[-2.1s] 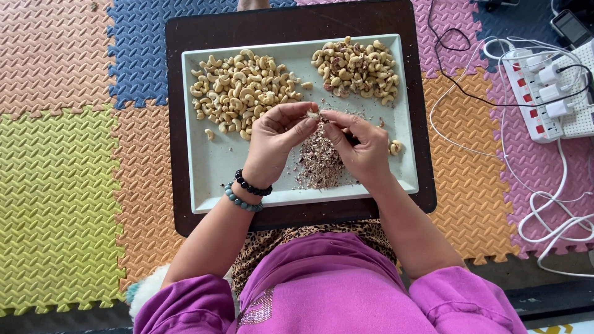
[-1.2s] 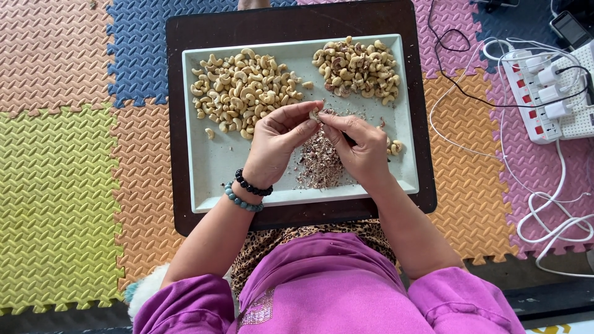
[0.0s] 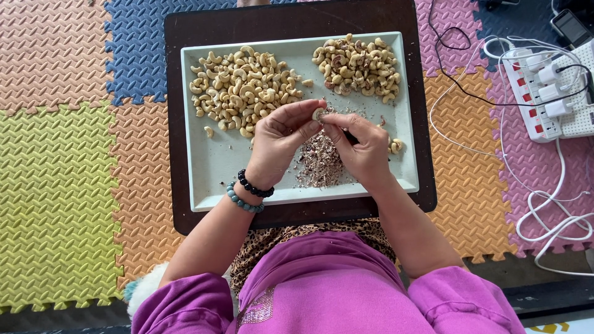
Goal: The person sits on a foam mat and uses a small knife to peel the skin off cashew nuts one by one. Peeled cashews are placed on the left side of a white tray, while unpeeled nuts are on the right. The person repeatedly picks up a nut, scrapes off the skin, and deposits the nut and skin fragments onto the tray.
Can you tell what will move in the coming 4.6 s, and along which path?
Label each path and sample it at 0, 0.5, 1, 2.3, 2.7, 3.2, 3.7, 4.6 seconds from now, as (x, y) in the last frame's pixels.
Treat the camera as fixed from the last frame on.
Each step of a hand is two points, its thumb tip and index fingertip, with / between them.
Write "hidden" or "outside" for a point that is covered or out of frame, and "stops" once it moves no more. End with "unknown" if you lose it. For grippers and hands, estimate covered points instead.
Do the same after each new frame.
left hand: (320, 123)/(317, 99) (318, 120)/(316, 92) (318, 123)/(318, 93) (321, 123)/(307, 86) (323, 126)/(306, 89) (318, 122)/(308, 85) (321, 125)/(313, 90) (321, 128)/(320, 105)

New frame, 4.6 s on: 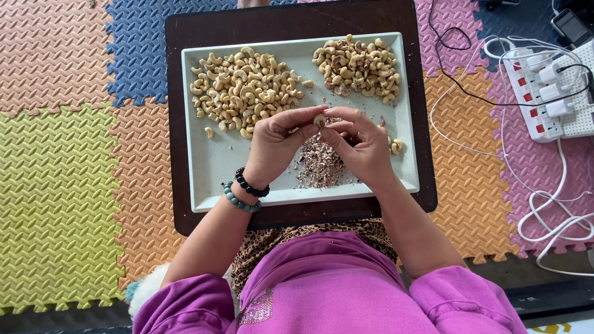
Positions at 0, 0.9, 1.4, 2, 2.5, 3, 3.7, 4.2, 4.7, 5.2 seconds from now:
left hand: (320, 129)/(320, 106) (318, 124)/(313, 91) (319, 127)/(312, 94) (319, 125)/(313, 92) (319, 126)/(314, 95) (317, 119)/(316, 96) (318, 123)/(316, 104) (317, 123)/(318, 102) (318, 125)/(319, 109) (319, 125)/(319, 110)

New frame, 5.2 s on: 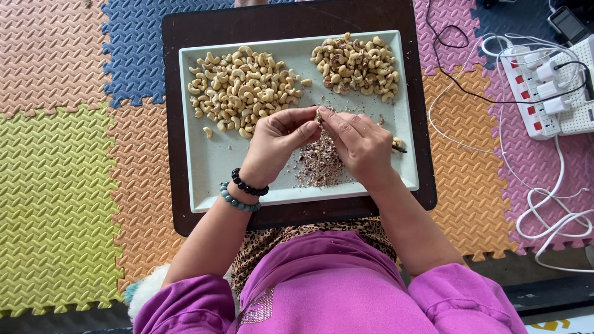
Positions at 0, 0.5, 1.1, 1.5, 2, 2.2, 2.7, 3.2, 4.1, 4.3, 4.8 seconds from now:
left hand: (316, 124)/(317, 110) (316, 125)/(315, 106) (314, 120)/(313, 98) (315, 120)/(311, 100) (315, 121)/(313, 100) (314, 122)/(313, 102) (317, 124)/(318, 106) (315, 124)/(319, 108) (309, 116)/(312, 103) (308, 113)/(307, 101) (311, 117)/(309, 108)

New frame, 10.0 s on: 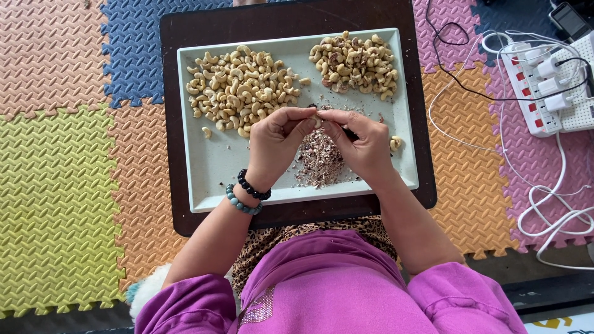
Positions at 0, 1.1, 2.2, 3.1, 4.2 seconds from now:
whole cashew nut: (316, 121) (312, 118) (314, 122) (314, 127) (310, 109)

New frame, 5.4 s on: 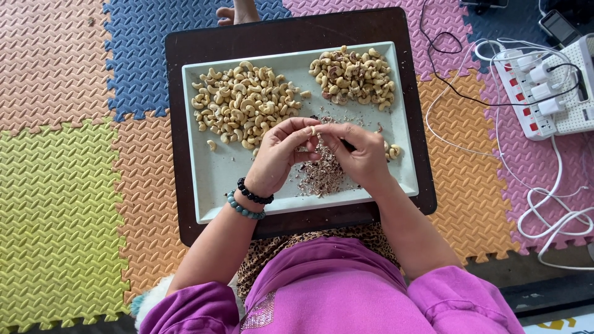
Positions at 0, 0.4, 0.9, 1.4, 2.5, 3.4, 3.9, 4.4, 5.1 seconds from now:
small black-handled knife: (349, 146) (421, 132) (395, 137) (357, 139) (350, 145) (355, 146) (360, 141) (354, 146) (356, 145)
small cashew piece: hidden (384, 124) (358, 134) (324, 130) (316, 122) (320, 126) (320, 124) (320, 127) (320, 130)
left hand: (311, 129)/(318, 124) (256, 100)/(240, 78) (325, 140)/(325, 129) (324, 134)/(322, 126) (317, 129)/(313, 120) (321, 132)/(319, 124) (316, 130)/(320, 119) (315, 127)/(320, 122) (318, 128)/(323, 126)
right hand: (322, 132)/(316, 125) (389, 118)/(400, 84) (357, 142)/(364, 97) (326, 136)/(350, 92) (323, 130)/(319, 122) (325, 130)/(322, 125) (333, 126)/(326, 117) (325, 130)/(320, 120) (326, 129)/(323, 123)

